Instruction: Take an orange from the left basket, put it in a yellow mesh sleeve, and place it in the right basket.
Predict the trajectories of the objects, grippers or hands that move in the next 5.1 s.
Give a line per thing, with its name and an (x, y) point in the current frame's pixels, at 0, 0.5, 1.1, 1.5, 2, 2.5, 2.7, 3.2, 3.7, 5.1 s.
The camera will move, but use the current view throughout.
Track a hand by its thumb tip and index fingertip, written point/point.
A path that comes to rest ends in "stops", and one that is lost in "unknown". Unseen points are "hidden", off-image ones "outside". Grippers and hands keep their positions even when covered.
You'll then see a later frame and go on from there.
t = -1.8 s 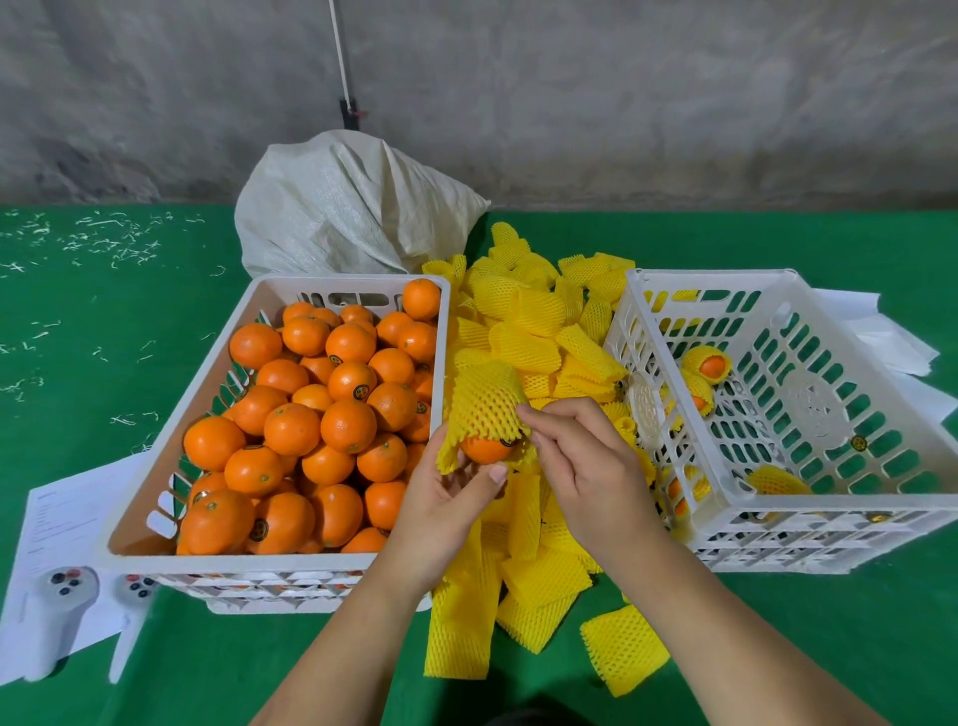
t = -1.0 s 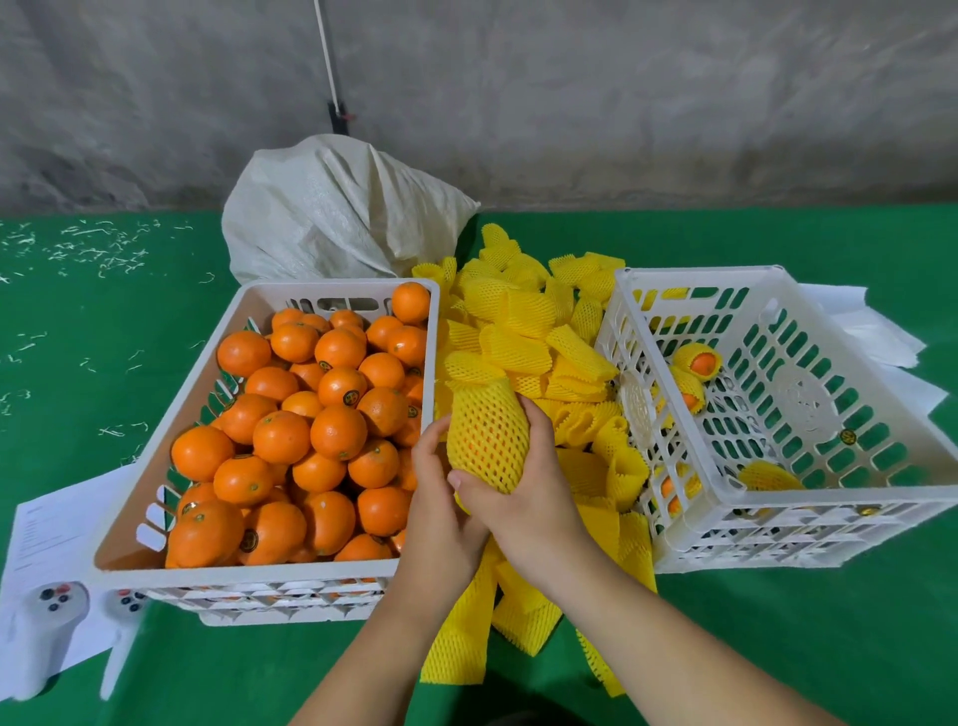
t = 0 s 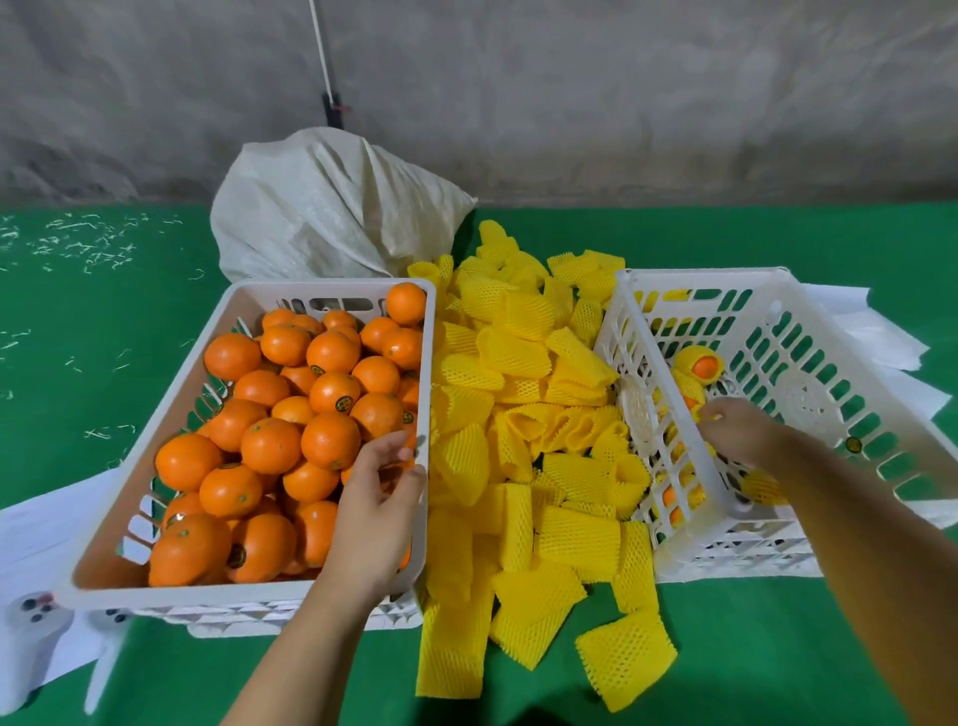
yellow mesh sleeve: (716, 410) (704, 431) stops
orange: (331, 440) (331, 440) (330, 441) (503, 486) (455, 456) (459, 462) (466, 458) (444, 453) (466, 444) hidden
yellow mesh sleeve: hidden hidden (500, 430) (505, 419) (482, 420) (468, 421) (478, 420) (449, 420) (471, 428) hidden
left hand: (416, 462)/(412, 435) (384, 507)/(400, 468) (396, 487)/(380, 429) (512, 495)/(515, 450) (473, 462)/(443, 410) (479, 486)/(448, 414) (476, 472)/(445, 424) (459, 461)/(424, 423) (468, 474)/(434, 408) (427, 448)/(420, 423)
right hand: (697, 420)/(699, 415) (450, 511)/(450, 481) (528, 447)/(535, 440) (513, 458)/(510, 450) (513, 458)/(501, 443) (504, 459)/(486, 428) (536, 459)/(513, 429) (492, 462)/(483, 423) (491, 492)/(503, 463) (701, 439)/(705, 438)

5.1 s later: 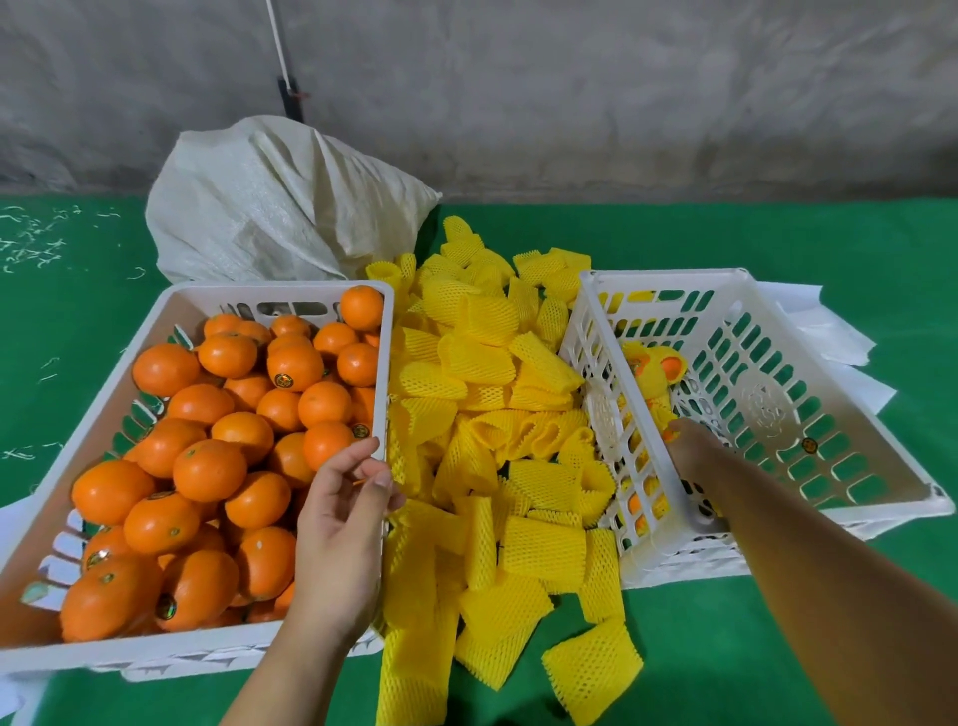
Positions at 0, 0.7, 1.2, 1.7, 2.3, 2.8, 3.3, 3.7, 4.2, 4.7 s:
orange: (329, 446) (329, 446) (330, 457) (417, 471) (440, 505) (415, 488) (382, 480) (426, 482) (413, 487) (401, 496)
yellow mesh sleeve: hidden (458, 524) (487, 487) (436, 438) (434, 424) (437, 430) (406, 466) (424, 458) (403, 500) (391, 523)
left hand: (380, 471)/(372, 442) (368, 529)/(365, 459) (347, 462)/(310, 432) (386, 473)/(394, 441) (426, 501)/(438, 457) (407, 489)/(410, 456) (368, 466)/(381, 455) (445, 507)/(405, 440) (439, 516)/(402, 442) (437, 514)/(377, 447)
right hand: (666, 444)/(670, 441) (459, 552)/(457, 513) (492, 444)/(519, 424) (468, 459)/(483, 432) (464, 463)/(461, 432) (467, 465)/(451, 444) (417, 531)/(411, 516) (487, 481)/(461, 450) (448, 508)/(433, 464) (423, 519)/(465, 444)

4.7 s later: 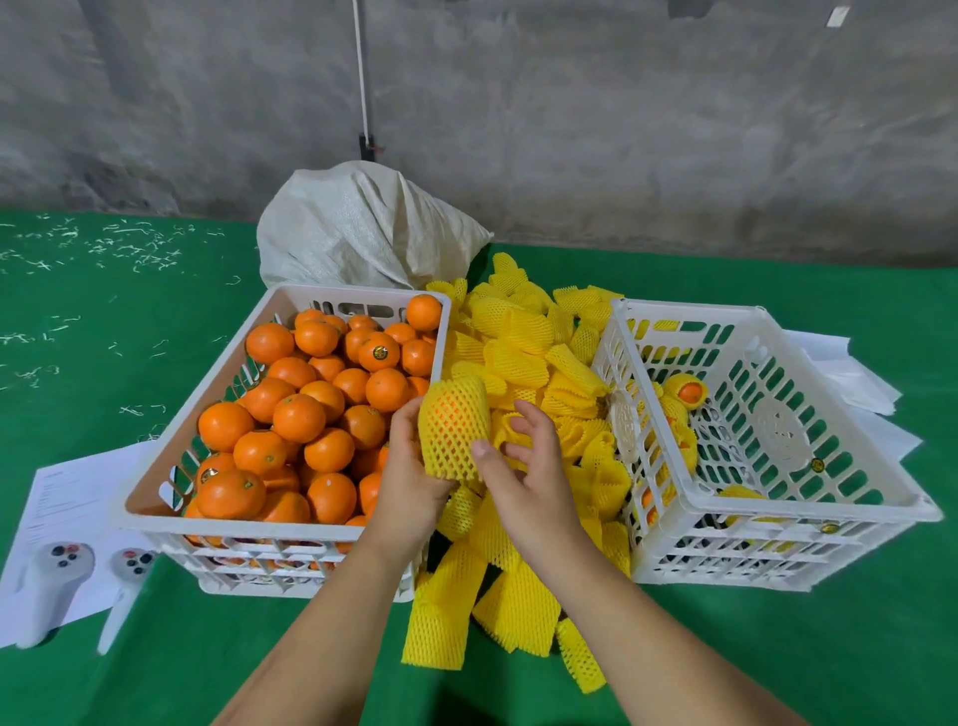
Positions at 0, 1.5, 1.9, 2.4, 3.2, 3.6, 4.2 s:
orange: (454, 434) (625, 390) hidden hidden hidden hidden hidden
yellow mesh sleeve: (454, 428) (621, 389) (669, 438) (720, 490) stops
orange: hidden hidden (386, 446) (385, 426) (573, 477) (557, 455) (536, 454)
yellow mesh sleeve: hidden hidden hidden hidden (583, 408) (578, 389) (551, 416)
left hand: (479, 454)/(438, 399) (447, 459)/(453, 426) (403, 490)/(406, 443) (401, 440)/(383, 402) (581, 493)/(572, 432) (577, 467)/(546, 415) (555, 480)/(521, 415)
right hand: (473, 440)/(506, 399) (591, 369)/(630, 347) (701, 418)/(749, 383) (560, 499)/(559, 488) (584, 422)/(612, 387) (592, 415)/(590, 397) (581, 462)/(566, 439)

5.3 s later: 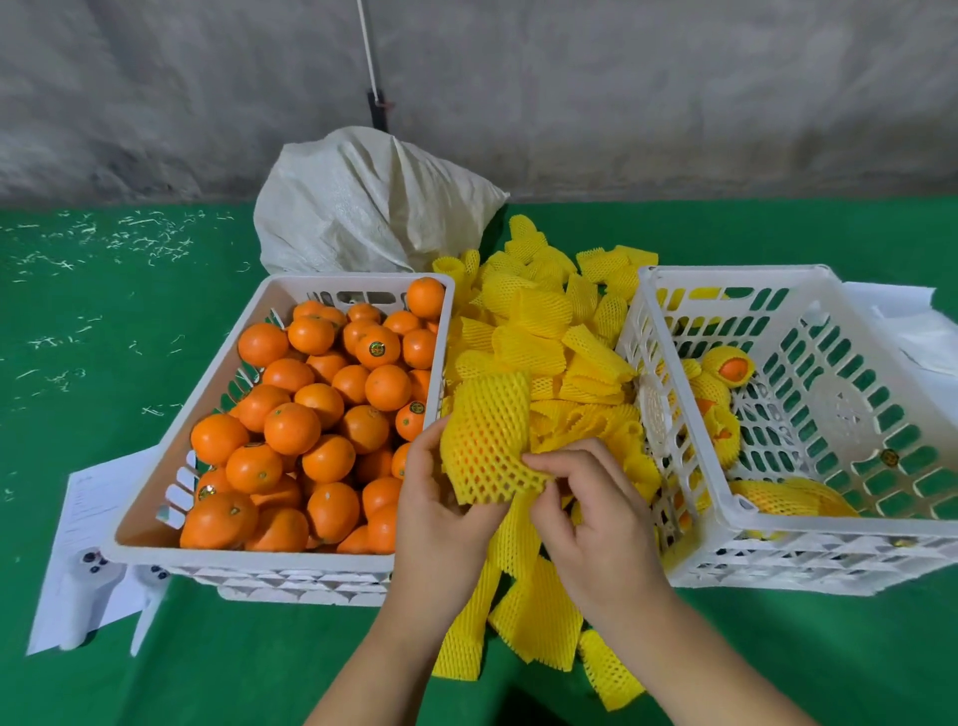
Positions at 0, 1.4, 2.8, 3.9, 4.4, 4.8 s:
orange: (485, 445) (675, 423) hidden hidden hidden hidden
yellow mesh sleeve: (488, 437) (677, 422) (770, 501) stops
orange: hidden hidden (499, 458) (504, 485) (490, 485) (456, 472)
yellow mesh sleeve: hidden hidden (549, 453) (540, 434) (530, 426) (478, 435)
left hand: (517, 482)/(463, 419) (432, 454)/(424, 420) (495, 451)/(488, 416) (511, 486)/(512, 447) (503, 487)/(491, 445) (483, 477)/(456, 424)
right hand: (548, 477)/(530, 453) (670, 379)/(671, 368) (561, 455)/(545, 423) (551, 442)/(567, 443) (546, 450)/(540, 430) (509, 485)/(494, 463)

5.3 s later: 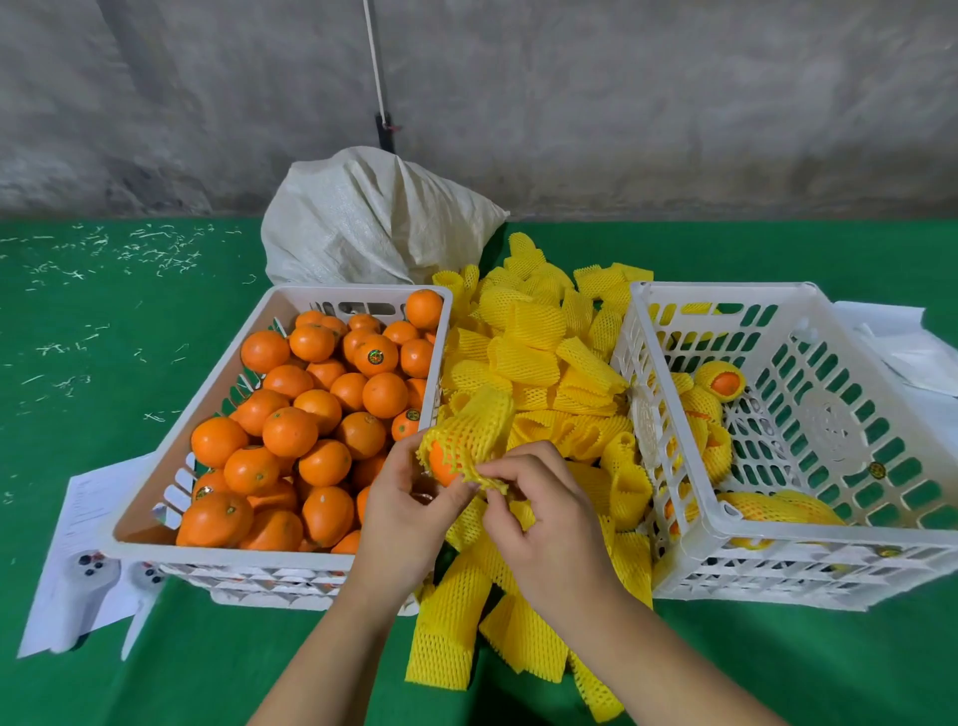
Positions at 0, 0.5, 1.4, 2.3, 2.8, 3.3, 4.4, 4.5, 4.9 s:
orange: (454, 457) (461, 493) (484, 460) (748, 405) hidden hidden hidden hidden hidden
yellow mesh sleeve: (470, 436) (462, 454) (487, 451) (750, 402) (733, 467) stops
orange with a sticker: hidden hidden hidden hidden hidden (374, 415) (511, 508) (511, 503) (470, 479)
yellow mesh sleeve: hidden hidden hidden hidden hidden (511, 533) (516, 441) (512, 437) (500, 430)
left hand: (472, 469)/(451, 430) (476, 510)/(448, 437) (485, 479)/(457, 422) (399, 460)/(400, 439) (388, 507)/(384, 486) (405, 422)/(351, 389) (516, 524)/(525, 474) (520, 519)/(520, 470) (501, 481)/(438, 422)
right hand: (491, 489)/(480, 464) (512, 480)/(485, 437) (520, 505)/(512, 485) (736, 371)/(781, 370) (735, 406)/(743, 391) (507, 545)/(501, 524) (522, 449)/(530, 444) (533, 446)/(531, 439) (519, 475)/(512, 459)

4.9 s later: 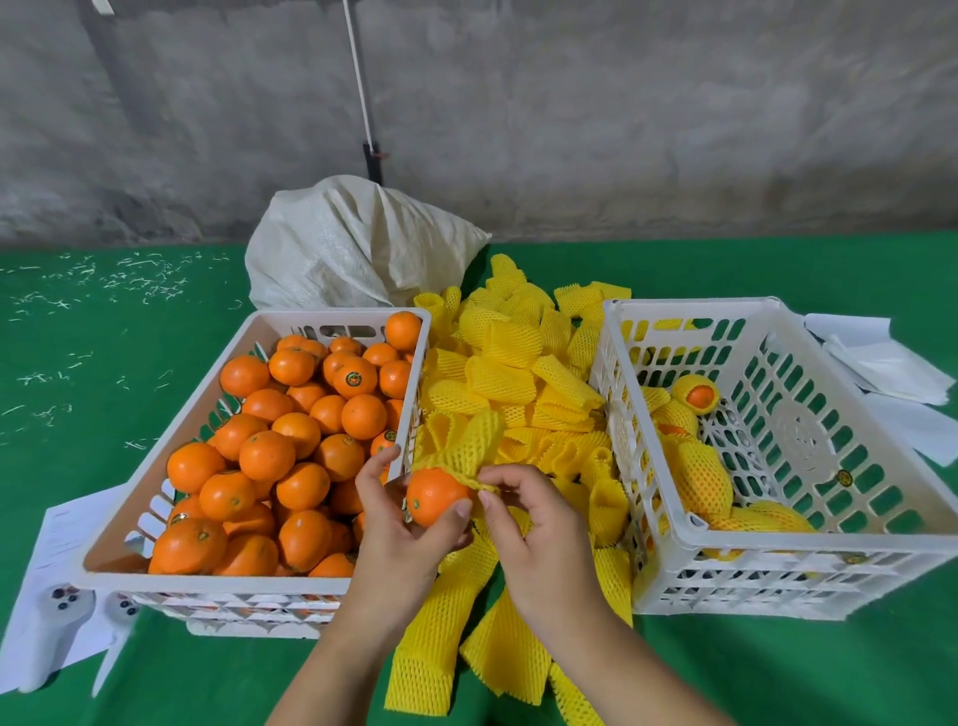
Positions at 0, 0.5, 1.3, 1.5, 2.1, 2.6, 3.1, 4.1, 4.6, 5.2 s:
orange with a sticker: (437, 497) (465, 481) (456, 474) (471, 467) (463, 468) (509, 474) (701, 417) hidden hidden hidden
yellow mesh sleeve: (465, 448) (473, 440) (462, 466) (474, 464) (466, 468) (509, 473) (701, 421) (680, 463) stops
orange: hidden hidden hidden hidden hidden hidden hidden hidden (389, 422) (464, 490)
yellow mesh sleeve: hidden hidden hidden hidden hidden hidden (564, 499) (564, 499) (539, 467) (515, 469)
left hand: (467, 498)/(406, 442) (482, 505)/(448, 447) (476, 515)/(454, 451) (476, 523)/(448, 447) (474, 518)/(454, 451) (525, 526)/(478, 439) (353, 531)/(362, 519) (340, 558)/(363, 536) (406, 433)/(372, 400) (453, 477)/(472, 468)
right hand: (485, 492)/(477, 476) (509, 485)/(491, 452) (505, 511)/(489, 478) (514, 503)/(508, 459) (491, 513)/(492, 469) (478, 484)/(513, 423) (674, 409)/(729, 399) (581, 552)/(587, 538) (530, 482)/(531, 453) (495, 454)/(507, 463)

